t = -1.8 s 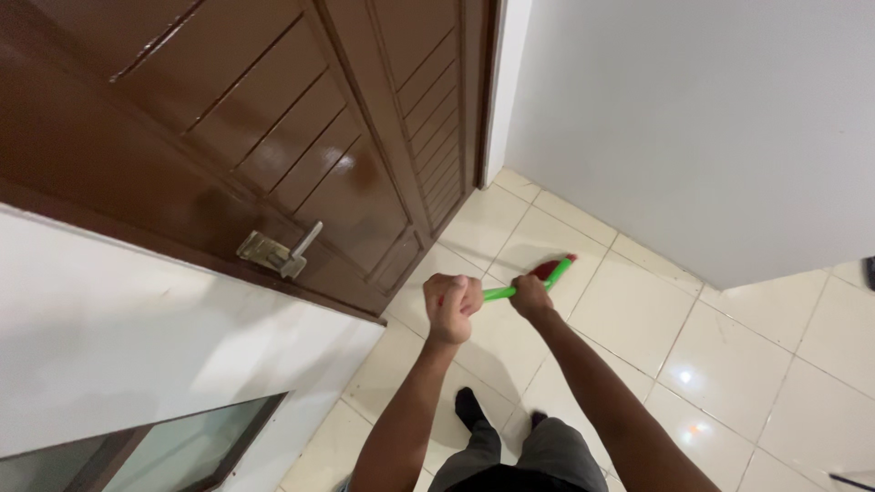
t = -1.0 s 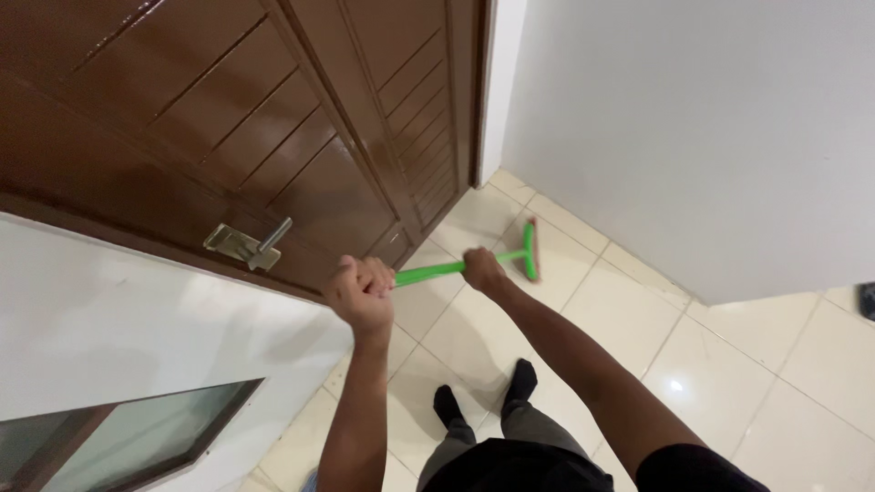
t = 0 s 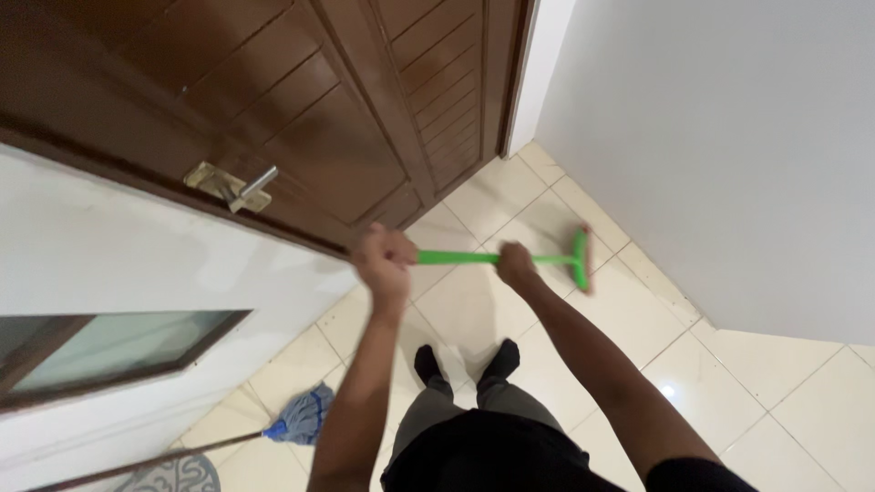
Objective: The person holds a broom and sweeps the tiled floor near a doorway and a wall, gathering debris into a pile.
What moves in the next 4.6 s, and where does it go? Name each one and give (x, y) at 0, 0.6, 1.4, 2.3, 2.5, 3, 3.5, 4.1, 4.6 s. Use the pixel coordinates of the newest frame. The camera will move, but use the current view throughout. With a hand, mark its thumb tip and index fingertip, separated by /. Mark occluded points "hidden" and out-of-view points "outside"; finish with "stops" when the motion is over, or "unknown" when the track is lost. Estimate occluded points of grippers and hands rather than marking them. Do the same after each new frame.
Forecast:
green broom with red bristles: (494, 258) (432, 274) (351, 397) (461, 334) (390, 346) (422, 348) (468, 320) (448, 247) (501, 255)
left hand: (374, 231)/(385, 259) (309, 286)/(327, 314) outside (321, 405)/(339, 423) (219, 475)/(251, 489) (288, 437)/(313, 453) (337, 366)/(354, 383) (335, 272)/(347, 302) (384, 226)/(384, 252)
right hand: (494, 260)/(502, 257) (439, 265)/(441, 262) (372, 364)/(375, 362) (474, 319)/(478, 315) (408, 324)/(411, 321) (429, 331)/(435, 326) (470, 309)/(481, 304) (454, 248)/(457, 243) (512, 257)/(513, 259)

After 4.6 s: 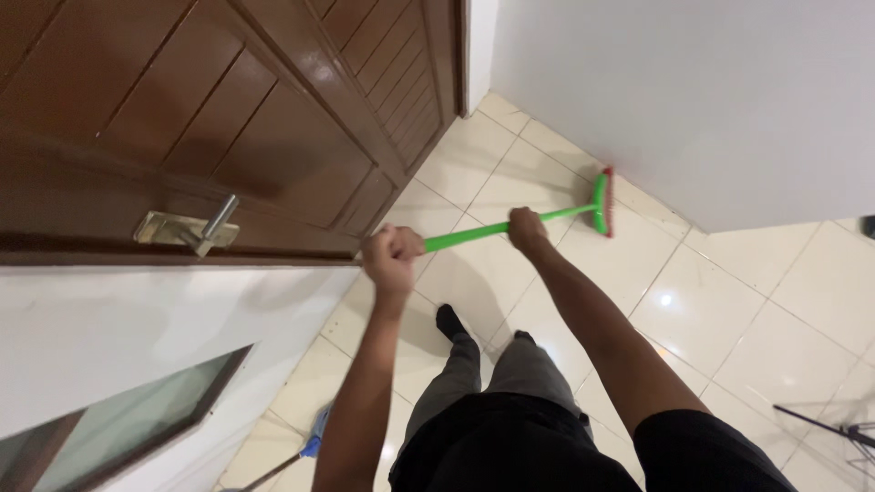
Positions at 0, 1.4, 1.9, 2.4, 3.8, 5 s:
green broom with red bristles: (505, 227) (473, 208) (312, 361) (396, 340) (404, 328) (414, 300)
left hand: (385, 227)/(391, 253) (314, 243)/(337, 268) outside (263, 466)/(294, 474) (298, 440)/(321, 455) (309, 378)/(319, 391)
right hand: (511, 225)/(512, 226) (473, 208)/(478, 209) (325, 340)/(328, 334) (408, 316)/(413, 312) (416, 307)/(419, 304) (429, 284)/(432, 283)

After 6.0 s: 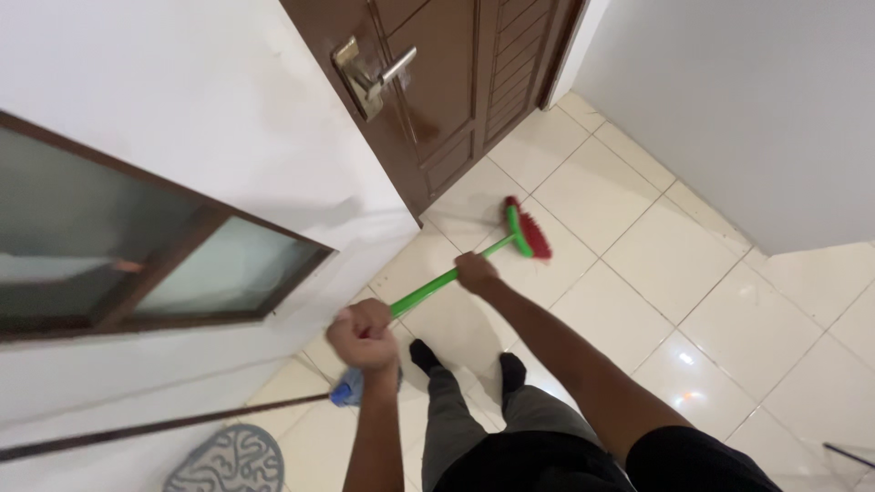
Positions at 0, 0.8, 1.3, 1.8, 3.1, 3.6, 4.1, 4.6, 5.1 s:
green broom with red bristles: (453, 275) (436, 349) (418, 439) (567, 267) (599, 215) (538, 304) (595, 277) (648, 246) (622, 341)
left hand: (343, 314)/(360, 339) (334, 470)/(360, 488) outside (539, 358)/(559, 382) (530, 298)/(567, 300) (537, 444)/(588, 453) (580, 446)/(626, 449) (641, 334)/(686, 345) outside
right hand: (458, 272)/(461, 271) (442, 328)/(443, 324) (419, 405)/(415, 399) (552, 255)/(554, 251) (575, 215)/(579, 213) (511, 304)/(511, 302) (557, 271)/(558, 269) (609, 248)/(609, 247) (568, 341)/(565, 342)

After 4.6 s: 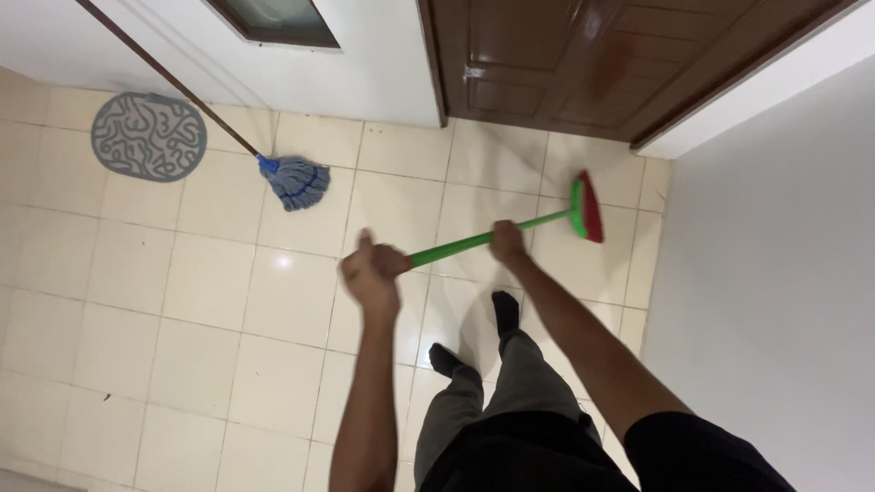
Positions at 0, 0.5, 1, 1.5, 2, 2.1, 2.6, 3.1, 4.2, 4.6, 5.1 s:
green broom with red bristles: (488, 236) (374, 246) (559, 232) (451, 258) (459, 266) (501, 262) (521, 283) (415, 308) (444, 277) (400, 290) (442, 275)
left hand: (364, 233)/(380, 272) (185, 348)/(214, 393) (433, 230)/(452, 260) (331, 330)/(364, 368) (294, 356)/(318, 382) (355, 322)/(381, 345) (417, 339)/(442, 374) (300, 486)/outside (364, 382)/(385, 421) (248, 469)/(301, 486) (297, 338)/(324, 370)
right hand: (491, 232)/(493, 232) (379, 239)/(379, 240) (553, 232)/(559, 230) (446, 251)/(446, 252) (459, 254)/(462, 252) (501, 252)/(504, 250) (517, 272)/(519, 267) (412, 285)/(411, 284) (447, 259)/(447, 258) (407, 267)/(410, 271) (459, 258)/(462, 257)

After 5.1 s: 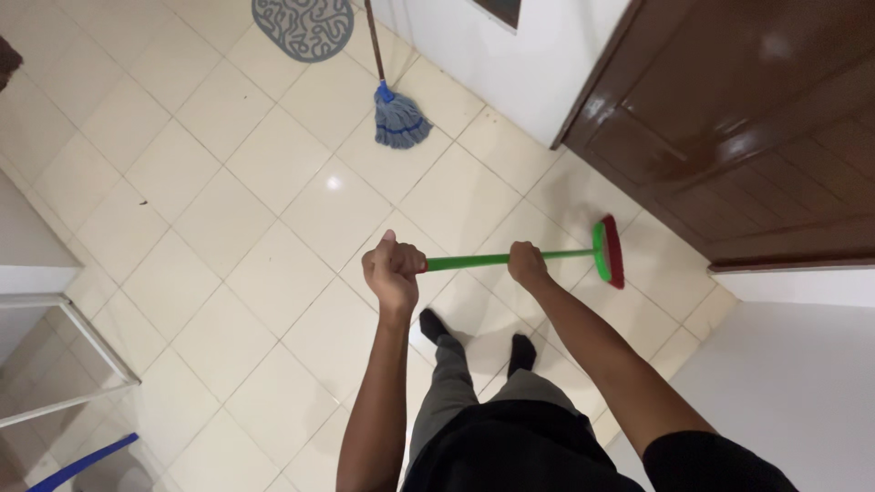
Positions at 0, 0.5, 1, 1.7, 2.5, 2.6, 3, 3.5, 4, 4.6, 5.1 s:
green broom with red bristles: (506, 258) (355, 192) (445, 201) (387, 196) (544, 334) (529, 315) (430, 241) (513, 240) (636, 275) (499, 151) (521, 157)
left hand: (384, 231)/(388, 270) (188, 198)/(209, 243) (312, 134)/(313, 174) (247, 185)/(247, 229) (480, 283)/(464, 313) (453, 276)/(442, 306) (329, 243)/(312, 279) (402, 190)/(391, 224) (570, 238)/(555, 263) (409, 112)/(422, 152) (403, 77)/(399, 104)
right hand: (513, 256)/(516, 257) (377, 197)/(378, 200) (466, 213)/(471, 214) (409, 203)/(411, 205) (544, 331)/(553, 333) (531, 311)/(536, 313) (440, 239)/(443, 237) (520, 243)/(522, 245) (628, 278)/(635, 277) (487, 169)/(489, 167) (523, 178)/(527, 181)

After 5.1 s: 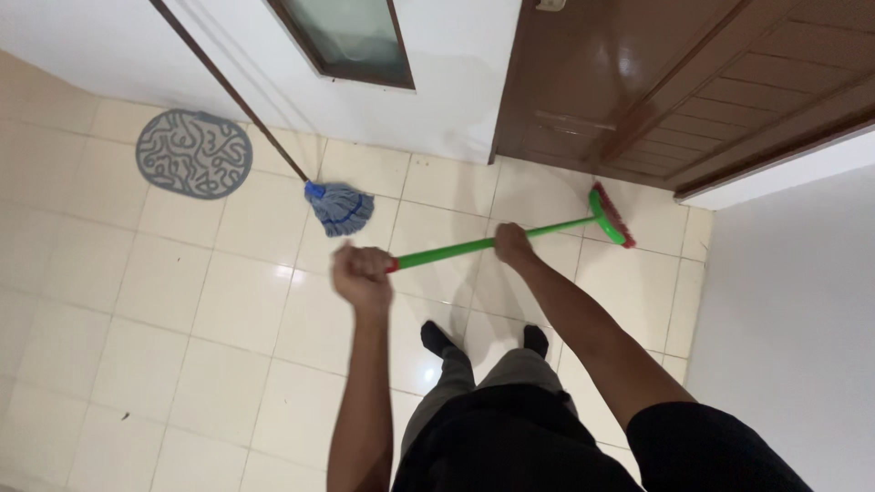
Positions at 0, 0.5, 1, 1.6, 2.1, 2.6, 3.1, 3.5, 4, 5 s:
green broom with red bristles: (491, 242) (373, 230) (389, 231) (360, 229) (425, 222) (641, 267) (528, 245) (589, 276) (545, 302) (536, 373)
left hand: (343, 243)/(351, 271) (203, 258)/(217, 288) (196, 244)/(215, 267) (197, 272)/(211, 304) (245, 225)/(257, 258) (582, 247)/(568, 274) (453, 299)/(451, 339) (495, 298)/(495, 325) (458, 343)/(461, 376) (437, 396)/(431, 422)
right hand: (498, 243)/(502, 242) (390, 232)/(394, 228) (406, 232)/(412, 228) (378, 234)/(381, 230) (436, 224)/(438, 227) (626, 268)/(631, 268) (502, 246)/(502, 245) (566, 269)/(571, 266) (533, 286)/(537, 283) (538, 354)/(543, 351)

